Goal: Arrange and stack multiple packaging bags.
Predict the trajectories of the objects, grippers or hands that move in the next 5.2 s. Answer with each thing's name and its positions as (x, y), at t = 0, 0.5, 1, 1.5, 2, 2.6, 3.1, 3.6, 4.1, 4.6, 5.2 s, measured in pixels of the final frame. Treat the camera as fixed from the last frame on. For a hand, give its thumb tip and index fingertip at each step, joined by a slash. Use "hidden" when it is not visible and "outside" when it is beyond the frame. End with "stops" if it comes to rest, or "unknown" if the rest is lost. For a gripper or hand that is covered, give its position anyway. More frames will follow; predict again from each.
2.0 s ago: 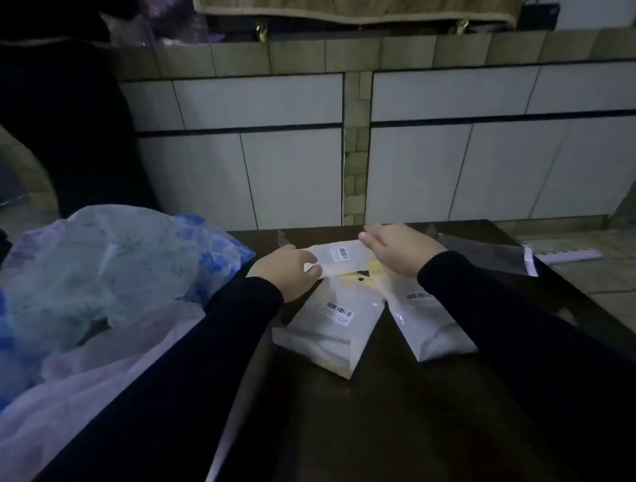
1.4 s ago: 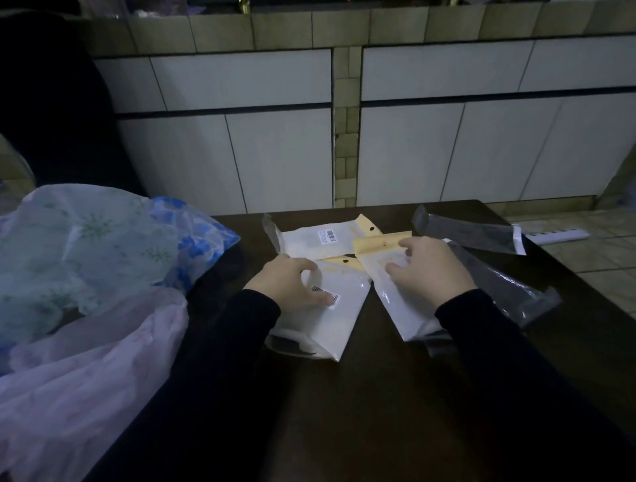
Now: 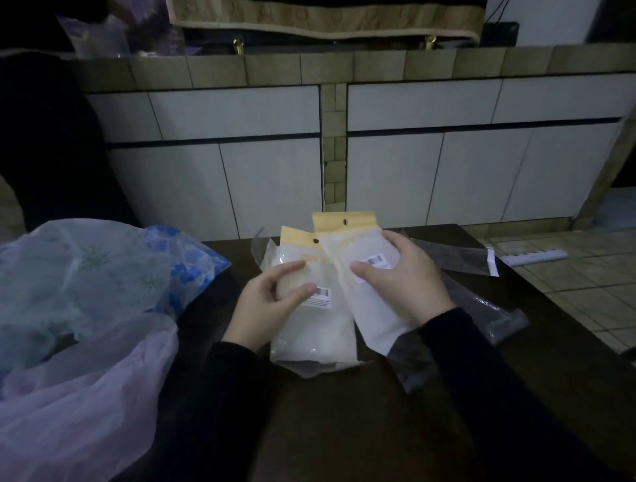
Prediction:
white packaging bag with yellow header: (311, 300) (266, 254) (230, 250) (227, 247) (225, 246) (248, 241) (263, 241) (312, 243) hidden hidden hidden
white packaging bag with yellow header: (368, 288) (310, 281) (277, 280) (273, 277) (269, 281) (270, 264) (274, 242) hidden hidden hidden hidden
white packaging bag with yellow header: (268, 252) (268, 252) (318, 255) (345, 270) (357, 265) (318, 278) (312, 286) (358, 286) (353, 289) (344, 289) (365, 284)
clear plastic sleeve with white strip: (482, 308) (482, 308) (482, 308) (482, 308) (482, 308) (482, 308) (482, 308) (443, 286) (365, 263) (337, 256) (369, 265)
clear plastic sleeve with white strip: (452, 257) (452, 257) (452, 257) (452, 257) (452, 257) (452, 257) (452, 257) (452, 257) (452, 257) (452, 257) (466, 255)
left hand: (318, 287)/(308, 261) (306, 285)/(278, 241) (264, 287)/(246, 245) (258, 283)/(243, 244) (253, 287)/(251, 252) (276, 268)/(277, 253) (303, 293)/(288, 250) (348, 290)/(334, 252) (342, 274)/(325, 238) (330, 269)/(316, 239) (343, 278)/(334, 247)
right hand: (353, 262)/(383, 227) (302, 280)/(322, 244) (326, 262)/(327, 256) (338, 273)/(371, 266) (371, 257)/(378, 233) (332, 262)/(333, 236) (338, 264)/(344, 233) (429, 302)/(439, 277) (345, 262)/(358, 233) (336, 260)/(341, 247) (423, 244)/(421, 236)

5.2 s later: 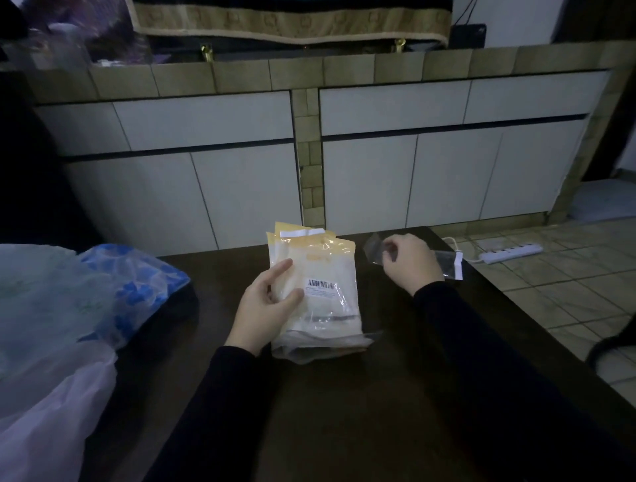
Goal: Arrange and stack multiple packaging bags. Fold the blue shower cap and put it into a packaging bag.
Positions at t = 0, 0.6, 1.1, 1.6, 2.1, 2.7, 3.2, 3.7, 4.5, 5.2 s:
white packaging bag with yellow header: (323, 296) (328, 287) (321, 285) (322, 287) (342, 285) (418, 298) (410, 299) (433, 299) (439, 292) (439, 292)
clear plastic sleeve with white strip: (314, 280) (323, 267) (311, 267) (297, 245) (316, 252) hidden hidden hidden hidden hidden
clear plastic sleeve with white strip: (429, 259) (382, 257) (359, 239) (318, 279) (337, 280) (416, 286) (404, 276) (417, 257) hidden hidden
blue floral shower cap: (134, 283) (134, 283) (134, 283) (134, 283) (134, 283) (134, 283) (134, 283) (134, 283) (134, 283) (167, 261)
left hand: (301, 290)/(292, 258) (311, 281)/(301, 255) (302, 282)/(292, 252) (294, 260)/(293, 247) (302, 268)/(290, 244) (336, 307)/(319, 289) (336, 307)/(319, 290) (334, 306)/(319, 289) (154, 303)/(144, 268) (182, 279)/(170, 262)
right hand: (385, 251)/(385, 242) (376, 269)/(396, 248) (358, 231)/(370, 217) (322, 271)/(333, 247) (337, 276)/(348, 254) (420, 291)/(438, 262) (387, 328)/(392, 300) (399, 281)/(393, 255) (188, 291)/(178, 255) (211, 251)/(212, 256)

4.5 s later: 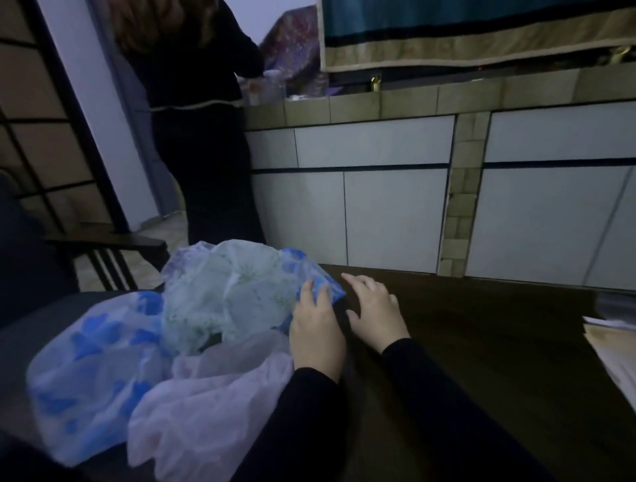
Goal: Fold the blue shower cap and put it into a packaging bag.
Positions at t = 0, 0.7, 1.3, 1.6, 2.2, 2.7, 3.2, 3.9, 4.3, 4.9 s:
blue floral shower cap: (306, 278) (344, 276) (424, 294) (453, 307) (445, 335) (442, 351) (453, 358) (454, 385) (451, 395) (441, 381)
left hand: (325, 311)/(321, 277) (357, 297)/(348, 278) (398, 289)/(390, 279) (419, 260)/(401, 284) (413, 238)/(388, 268) (431, 268)/(411, 279) (402, 310)/(381, 286) (407, 318)/(390, 293) (431, 332)/(403, 357) (387, 309)/(385, 291)
right hand: (348, 306)/(344, 271) (385, 277)/(382, 280) (454, 301)/(465, 283) (517, 276)/(516, 275) (526, 242)/(520, 253) (479, 266)/(487, 276) (488, 298)/(488, 291) (452, 348)/(478, 364) (484, 314)/(482, 323) (501, 316)/(491, 314)

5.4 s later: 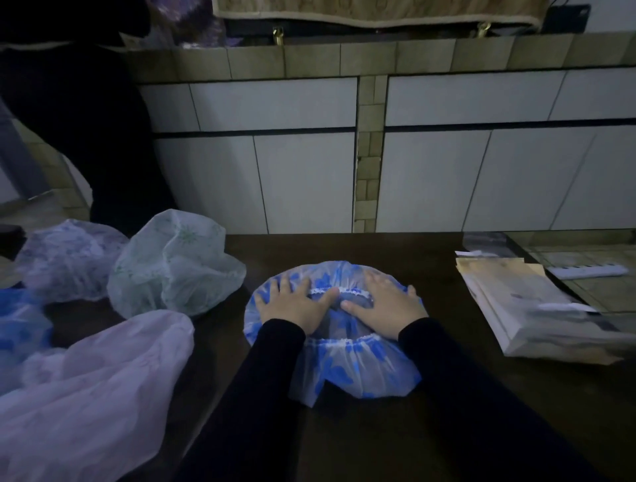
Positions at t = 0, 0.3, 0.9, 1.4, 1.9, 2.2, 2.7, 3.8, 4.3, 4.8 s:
blue floral shower cap: (338, 330) (343, 334) (345, 332) (350, 317) (349, 323) (346, 331) (344, 317) (339, 293) (330, 288) (335, 294)
left hand: (336, 291)/(308, 278) (353, 275)/(335, 254) (330, 288)/(311, 270) (343, 316)/(315, 279) (341, 346)/(319, 298) (341, 415)/(332, 338) (329, 386)/(324, 344) (291, 285)/(285, 293) (281, 279)/(274, 293) (320, 277)/(312, 256)
right hand: (342, 301)/(363, 270) (344, 296)/(345, 270) (347, 288)/(361, 266) (359, 311)/(370, 280) (377, 339)/(371, 311) (387, 393)/(379, 332) (398, 332)/(398, 335) (390, 268)/(402, 284) (385, 265)/(383, 260) (361, 262)/(360, 254)

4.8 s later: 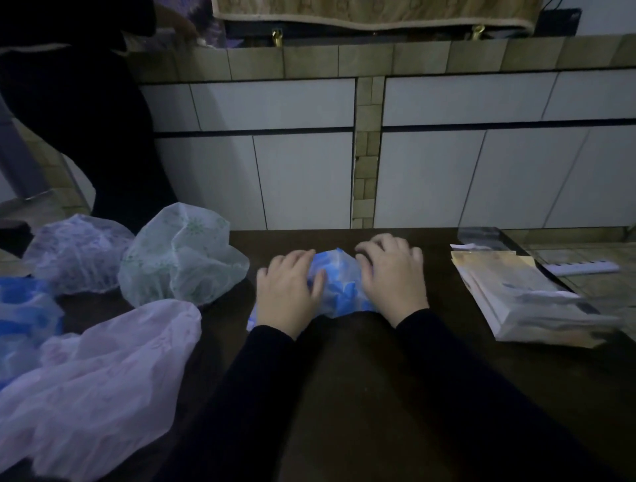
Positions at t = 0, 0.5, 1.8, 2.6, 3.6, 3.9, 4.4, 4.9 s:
blue floral shower cap: (336, 284) (333, 294) (336, 299) (342, 297) (336, 290) (338, 290) (338, 286) (337, 283)
left hand: (321, 268)/(313, 249) (331, 310)/(304, 272) (335, 319)/(328, 293) (364, 352)/(340, 297) (350, 350)/(350, 326) (351, 346)/(349, 333) (345, 315)/(344, 313) (347, 334)/(349, 317)
right hand: (360, 254)/(359, 247) (361, 293)/(351, 269) (347, 296)/(346, 269) (353, 311)/(350, 281) (369, 334)/(365, 335) (369, 320)/(369, 327) (367, 305)/(367, 302) (364, 334)/(361, 312)

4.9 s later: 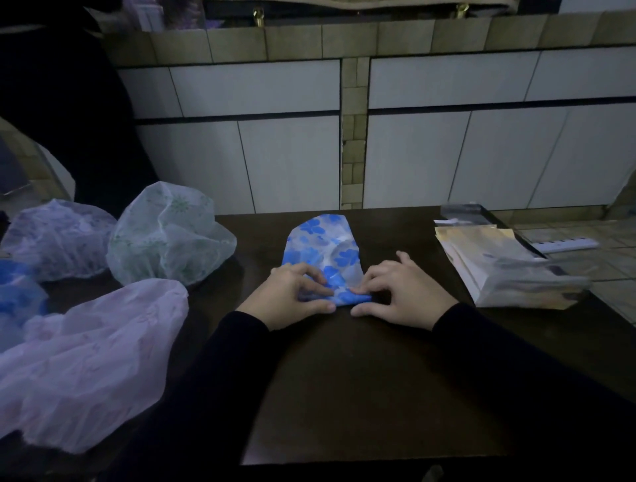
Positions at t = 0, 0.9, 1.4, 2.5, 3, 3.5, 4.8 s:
blue floral shower cap: (323, 258) (323, 256) (322, 257) (329, 258) (328, 257) (330, 255) (338, 257)
left hand: (334, 306)/(336, 291) (323, 279)/(317, 296) (322, 286)/(325, 287) (323, 288)/(322, 290) (317, 284)/(313, 283) (322, 294)/(318, 282) (321, 282)/(325, 279)
right hand: (350, 305)/(348, 286) (349, 273)/(358, 287) (349, 271)/(355, 269) (347, 277)/(351, 281) (350, 267)/(353, 270) (350, 274)/(348, 273) (358, 270)/(348, 269)

